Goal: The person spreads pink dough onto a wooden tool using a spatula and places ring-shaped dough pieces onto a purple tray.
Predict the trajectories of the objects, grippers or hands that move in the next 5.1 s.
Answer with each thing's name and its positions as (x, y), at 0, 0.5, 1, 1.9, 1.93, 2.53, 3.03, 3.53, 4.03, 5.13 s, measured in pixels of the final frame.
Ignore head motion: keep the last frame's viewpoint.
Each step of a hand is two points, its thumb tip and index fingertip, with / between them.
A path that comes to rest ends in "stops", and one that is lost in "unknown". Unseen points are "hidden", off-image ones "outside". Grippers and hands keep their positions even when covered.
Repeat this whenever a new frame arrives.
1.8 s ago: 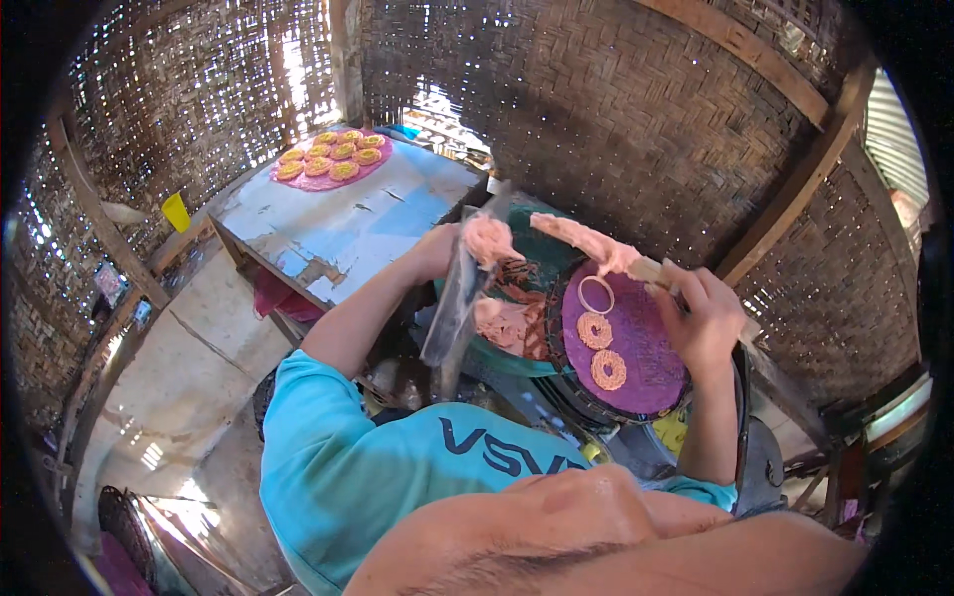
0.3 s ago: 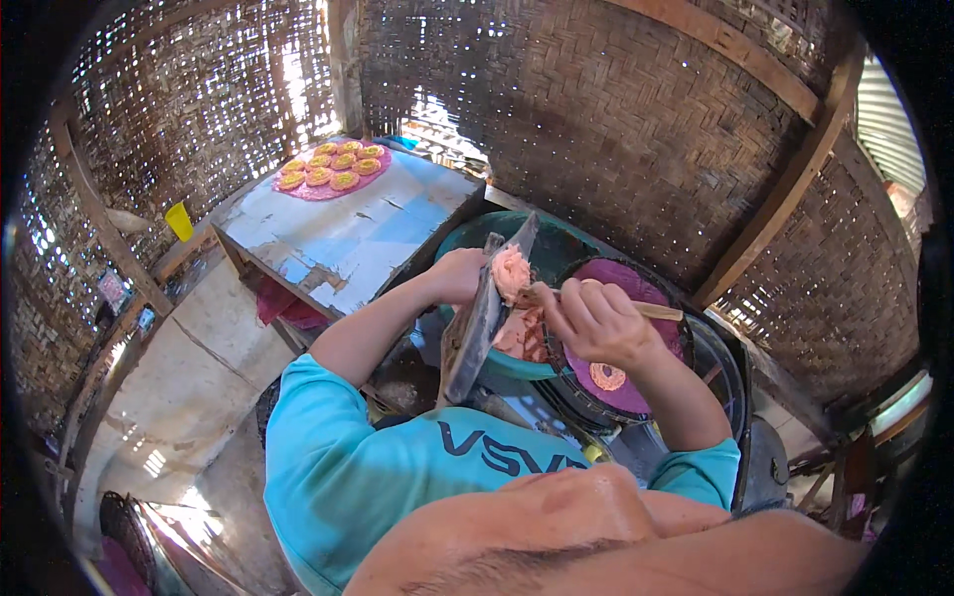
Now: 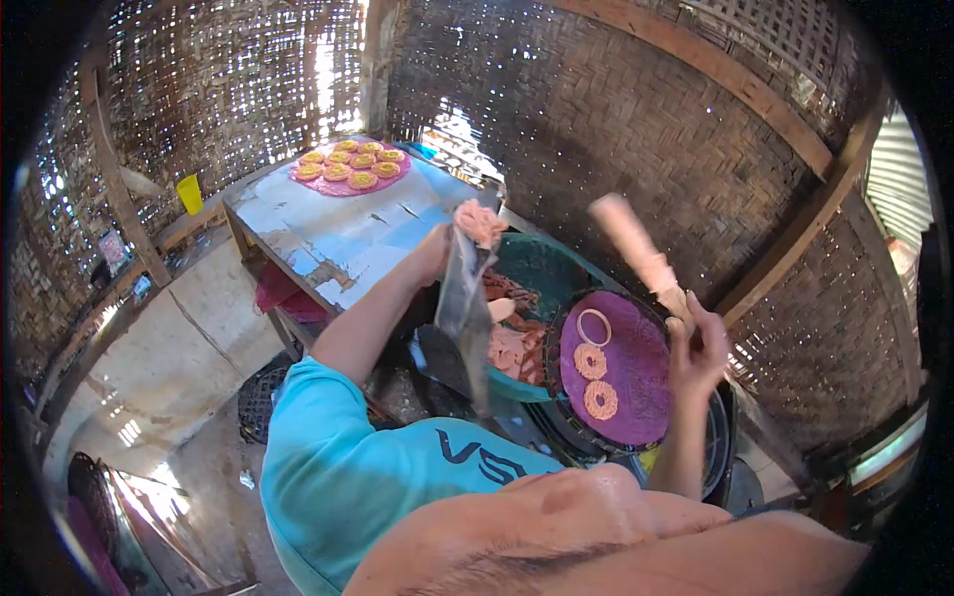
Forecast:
wooden dough press with metal barrel: (468, 250) (488, 256) (508, 265) (364, 223) (357, 224) (497, 317) (522, 357) (540, 390) (585, 409) (620, 325)
wooden press plunger with handle: (477, 331) (504, 338) (509, 353) (449, 314) (445, 314) (608, 334) (581, 370) (592, 391) (644, 408) (652, 318)
wooden spatula: (656, 277) (571, 333) (563, 321) (503, 322) stops
left hand: (486, 264)/(482, 257) (507, 269)/(513, 251) (504, 270)/(506, 263) (394, 238)/(404, 224) (385, 245)/(398, 229) (500, 347)/(521, 306) (526, 388)/(548, 340) (539, 420)/(562, 374) (587, 353)/(629, 296) (596, 226)/(618, 233)
right hand: (660, 313)/(669, 296) (593, 348)/(600, 336) (576, 341)/(584, 325) (543, 323)/(538, 307) (534, 320)/(519, 305) (617, 349)/(623, 294) (544, 422)/(593, 345) (555, 429)/(605, 367) (656, 472)/(589, 448) (673, 353)/(640, 359)

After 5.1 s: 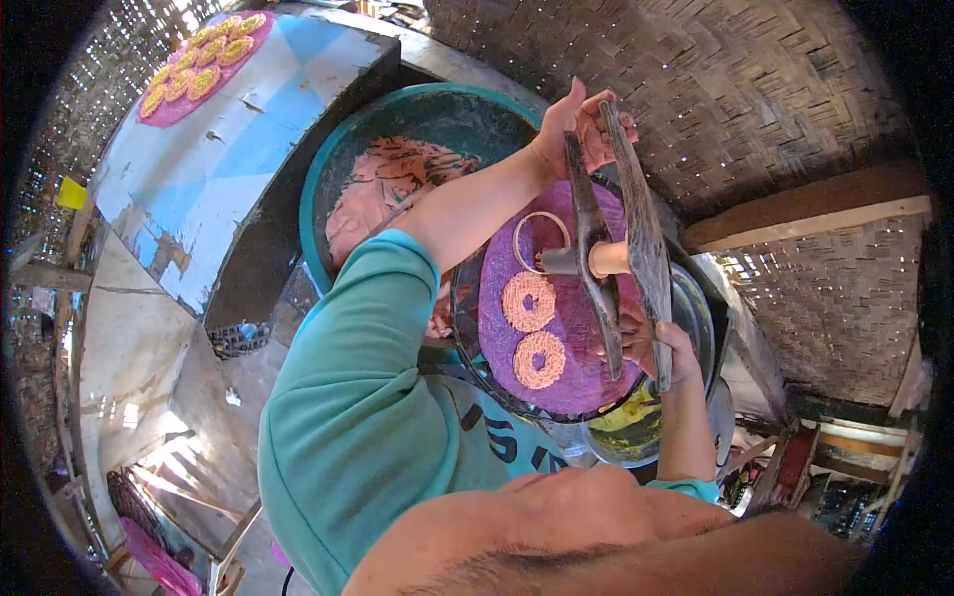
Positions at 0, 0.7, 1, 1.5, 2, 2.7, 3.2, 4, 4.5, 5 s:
wooden dough press with metal barrel: (590, 256) (590, 229) (584, 252) (594, 182) (402, 303) (334, 272) (304, 270) (261, 244) (273, 253) (376, 196)
wooden press plunger with handle: (644, 256) (631, 224) (623, 247) (633, 192) (371, 190) (275, 235) (247, 237) (200, 236) (213, 246) (429, 262)
thin pale ring mold: (541, 241) (541, 241) (541, 241) (541, 241) (541, 241) (536, 238) (592, 261) (585, 359) (539, 369) (539, 369)
round purple tray: (563, 298) (563, 298) (563, 298) (563, 298) (563, 298) (563, 298) (563, 298) (563, 298) (577, 315) (571, 342)
left hand: (569, 76)/(608, 95) (558, 54)/(592, 70) (551, 79)/(581, 98) (582, 160)/(610, 142) (408, 196)/(410, 161) (307, 221)/(319, 193) (299, 215)/(313, 188) (271, 199)/(290, 173) (280, 209)/(300, 182) (428, 277)/(426, 233)
right hand: (662, 328)/(615, 303) (643, 300)/(618, 278) (635, 328)/(613, 308) (626, 280)/(596, 254) (544, 271)/(580, 227) (566, 239)/(570, 241) (619, 271)/(623, 271) (610, 369)/(615, 374) (522, 419)/(539, 415) (523, 475)/(498, 416)

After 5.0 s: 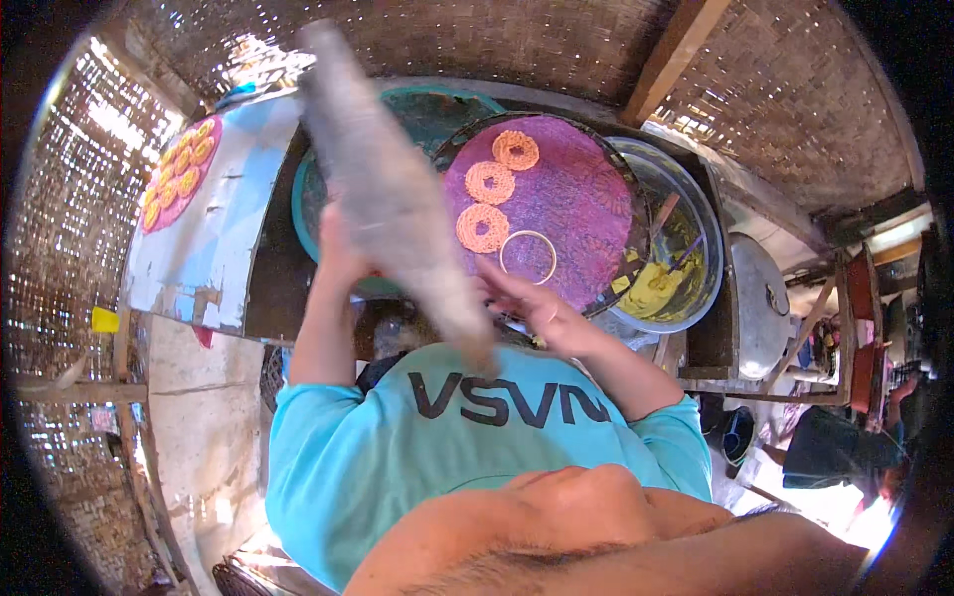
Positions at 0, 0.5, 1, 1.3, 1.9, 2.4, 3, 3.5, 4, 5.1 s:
wooden dough press with metal barrel: (331, 171) (542, 244) (559, 251) (536, 231) (545, 260) (538, 195) (355, 230) (277, 282) (274, 284) (294, 284)
wooden press plunger with handle: (388, 201) (586, 228) (588, 227) (566, 212) (564, 237) (559, 179) (355, 215) (241, 289) (241, 286) (251, 285)
thin pale ring mold: (528, 258) (528, 258) (528, 258) (528, 258) (528, 258) (528, 258) (530, 255) (532, 251) (546, 218) (534, 210)
left hand: (390, 209)/(378, 184) (449, 53)/(535, 62) (456, 108)/(506, 107) (433, 93)/(478, 91) (443, 120)/(481, 131) (439, 88)/(496, 80) (348, 206)/(355, 189) (260, 245)/(268, 253) (257, 249)/(272, 250) (268, 247)/(282, 243)
right hand: (522, 318)/(488, 289) (632, 261)/(583, 282) (634, 248)/(610, 284) (607, 235)/(592, 275) (612, 261)/(610, 298) (602, 227)/(603, 242) (560, 246)/(568, 248) (561, 238)/(569, 239) (573, 214)/(582, 218) (529, 308)/(523, 254)

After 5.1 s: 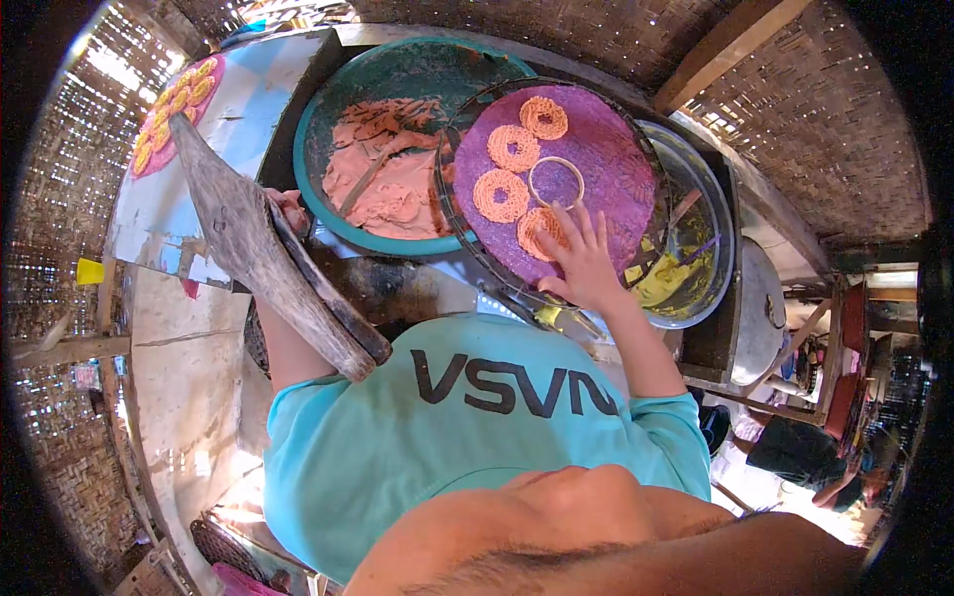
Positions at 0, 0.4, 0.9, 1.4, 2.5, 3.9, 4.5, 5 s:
wooden dough press with metal barrel: (289, 238) (288, 241) (551, 191) (593, 306) (158, 183) (153, 185) (139, 197) (279, 194)
wooden press plunger with handle: (243, 238) (244, 239) (591, 155) (686, 380) (225, 131) (199, 145) (208, 183) hidden
wooden spatula: (365, 180) (365, 180) (365, 180) (365, 180) (399, 152) hidden (445, 189) (421, 140)
left hand: (264, 198)/(279, 193) (263, 200)/(276, 193) (524, 217)/(516, 204) (520, 315)/(516, 301) (159, 173)/(170, 149) (160, 178)/(166, 158) (140, 203)/(155, 173) (284, 192)/(287, 156)
right hand: (537, 284)/(538, 228) (533, 288)/(540, 225) (563, 160)/(587, 107) (633, 367)/(724, 336) (390, 170)/(412, 153) (396, 155)/(394, 127) (455, 193)/(477, 190) (477, 198)/(479, 169)

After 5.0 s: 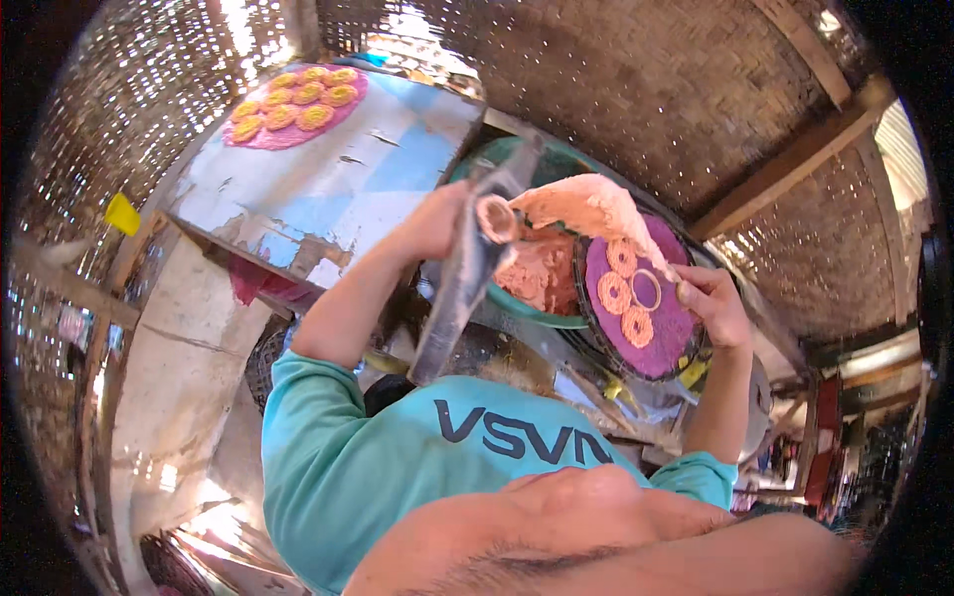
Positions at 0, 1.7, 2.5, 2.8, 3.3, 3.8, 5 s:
wooden dough press with metal barrel: (480, 238) (561, 242) (561, 243) (518, 230) (489, 227) (539, 247) (520, 210)
wooden press plunger with handle: hidden (521, 307) (513, 306) (483, 293) (502, 296) (492, 306) (546, 281)
wooden spatula: (644, 246) (688, 282) (687, 283) (675, 271) (658, 256) (655, 264) (636, 244)
left hand: (495, 239)/(494, 208) (563, 255)/(559, 219) (564, 254)/(562, 220) (520, 229)/(514, 201) (515, 221)/(514, 202) (541, 254)/(539, 222) (533, 209)/(533, 176)
right hand: (674, 290)/(662, 273) (653, 290)/(647, 270) (664, 291)/(665, 271) (696, 290)/(703, 268) (683, 278)/(695, 260) (659, 275)/(671, 266) (651, 272)/(658, 259)

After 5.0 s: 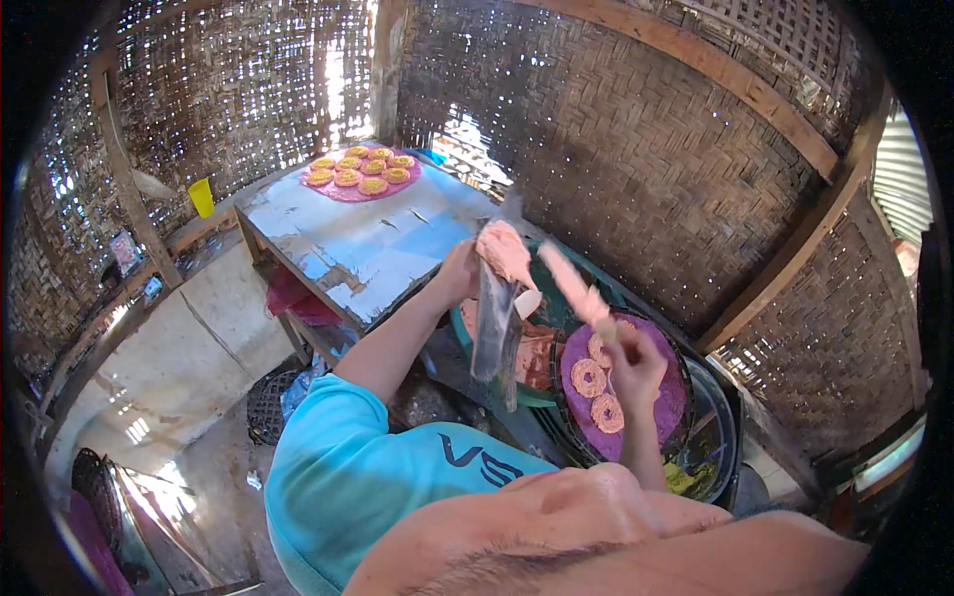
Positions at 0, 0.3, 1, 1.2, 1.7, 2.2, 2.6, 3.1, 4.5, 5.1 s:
wooden dough press with metal barrel: (496, 276) (516, 289) (457, 260) (387, 233) (461, 258) (522, 334) (525, 369) (544, 393) (687, 386) (650, 383)
wooden press plunger with handle: (511, 340) (515, 366) (483, 334) (445, 313) (543, 325) (612, 354) (586, 379) (595, 393) (730, 373) (681, 372)
wooden spatula: (596, 314) (579, 310) (550, 329) (546, 316) (509, 305) (472, 293) stops
left hand: (506, 275)/(512, 250) (515, 277)/(521, 266) (473, 252)/(479, 246) (414, 246)/(420, 228) (488, 274)/(507, 235) (525, 361)/(540, 324) (528, 392)/(541, 363) (543, 415)/(557, 384) (702, 308)/(731, 272) (627, 276)/(647, 287)
right hand: (608, 339)/(616, 328) (583, 321)/(594, 312) (561, 339)/(563, 329) (555, 340)/(558, 327) (616, 339)/(532, 323) (570, 397)/(640, 323) (548, 433)/(599, 368) (556, 440)/(610, 384) (744, 425)/(679, 419) (699, 413)/(668, 416)

